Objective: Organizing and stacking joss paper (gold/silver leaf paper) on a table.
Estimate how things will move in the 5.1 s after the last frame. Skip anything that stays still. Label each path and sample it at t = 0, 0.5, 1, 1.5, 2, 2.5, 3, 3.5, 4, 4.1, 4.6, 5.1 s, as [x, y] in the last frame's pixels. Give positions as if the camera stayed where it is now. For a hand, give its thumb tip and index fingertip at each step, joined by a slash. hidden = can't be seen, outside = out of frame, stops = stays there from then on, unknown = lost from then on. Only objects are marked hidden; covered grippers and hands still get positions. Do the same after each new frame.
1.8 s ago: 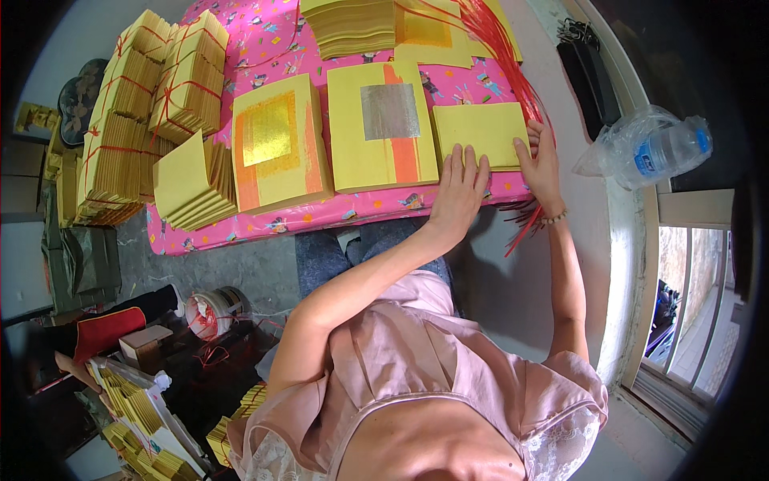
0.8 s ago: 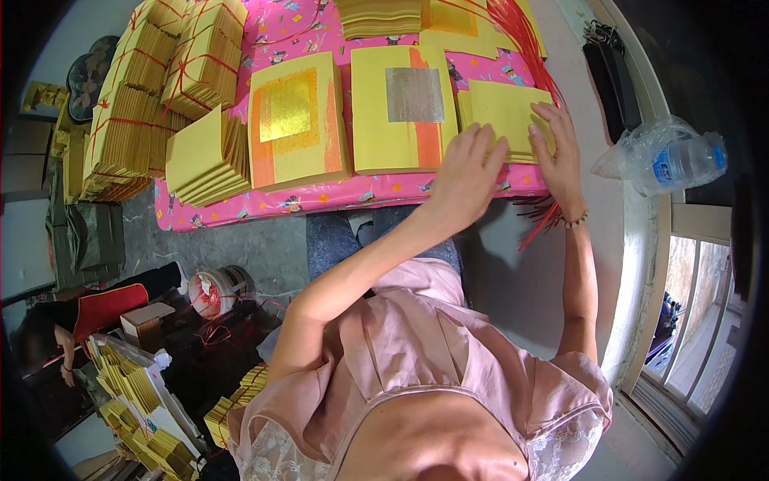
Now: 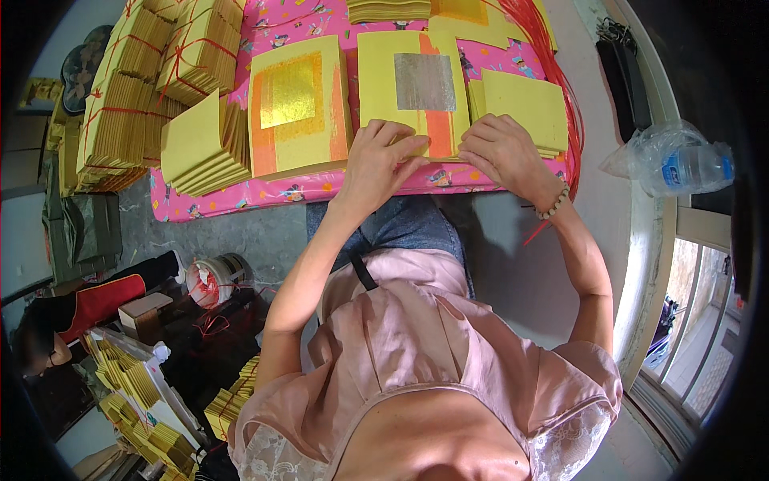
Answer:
silver-leaf yellow joss paper: [413, 95] [413, 94] [413, 94] [412, 88] [414, 64] stops
left hand: [421, 162]/[423, 142] [421, 157]/[422, 143] [421, 155]/[421, 143] [423, 146]/[415, 141] [431, 121]/[437, 83] [440, 107]/[429, 57] stops
right hand: [466, 160]/[470, 151] [470, 146]/[473, 142] [469, 144]/[473, 140] [458, 151]/[461, 135] [450, 50]/[454, 47] [431, 29]/[433, 28] [409, 36]/[407, 34] [407, 38]/[406, 34] [425, 34]/[431, 29] [437, 61]/[447, 54] [441, 89]/[454, 78] [442, 96]/[450, 74]

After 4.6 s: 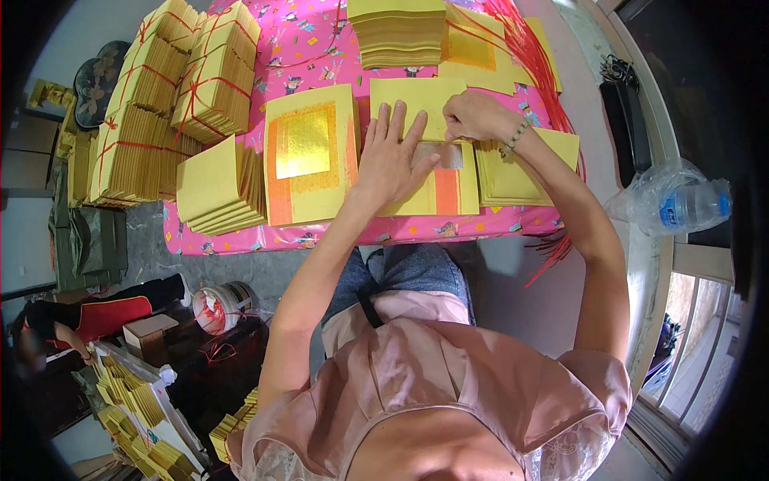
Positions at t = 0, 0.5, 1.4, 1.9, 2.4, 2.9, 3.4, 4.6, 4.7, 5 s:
silver-leaf yellow joss paper: [419, 109] [421, 110] [439, 83] [552, 143] [526, 164] [522, 163] [519, 168] [536, 163] stops
left hand: [437, 158]/[423, 112] [436, 155]/[421, 112] [402, 115]/[423, 81] [519, 248]/[550, 226] [502, 236]/[516, 198] [513, 239]/[536, 205] [504, 224]/[520, 189] [417, 209]/[419, 182] [416, 209]/[419, 182] [417, 213]/[416, 188]
right hand: [449, 139]/[462, 128] [451, 147]/[458, 124] [501, 89]/[519, 70] [588, 168]/[588, 146] [556, 170]/[559, 155] [556, 173]/[561, 157] [539, 176]/[557, 147] [494, 187]/[489, 173] [489, 189]/[484, 176] [467, 211]/[465, 194]

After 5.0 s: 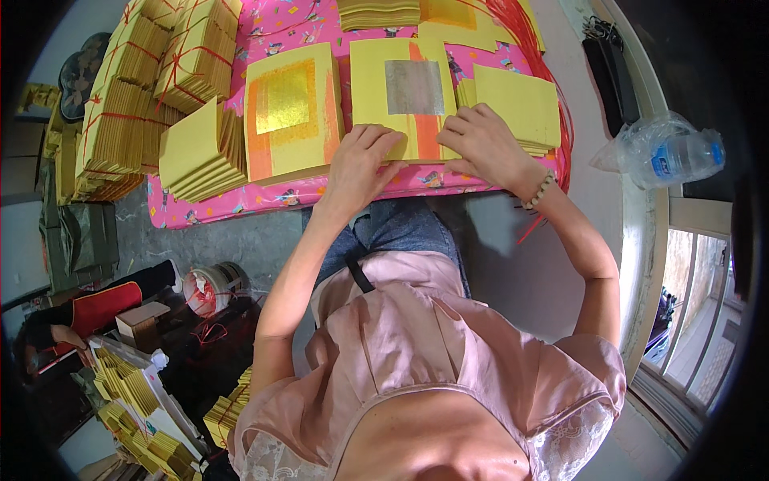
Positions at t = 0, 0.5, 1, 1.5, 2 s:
silver-leaf yellow joss paper: [404, 100] [401, 98] [401, 93] [396, 69] [400, 57]
left hand: [399, 163]/[397, 137] [402, 161]/[399, 146] [404, 156]/[401, 142] [405, 122]/[409, 96] [430, 117]/[418, 65]
right hand: [451, 160]/[448, 142] [447, 153]/[455, 145] [447, 139]/[457, 133] [436, 110]/[436, 99] [417, 37]/[420, 34]

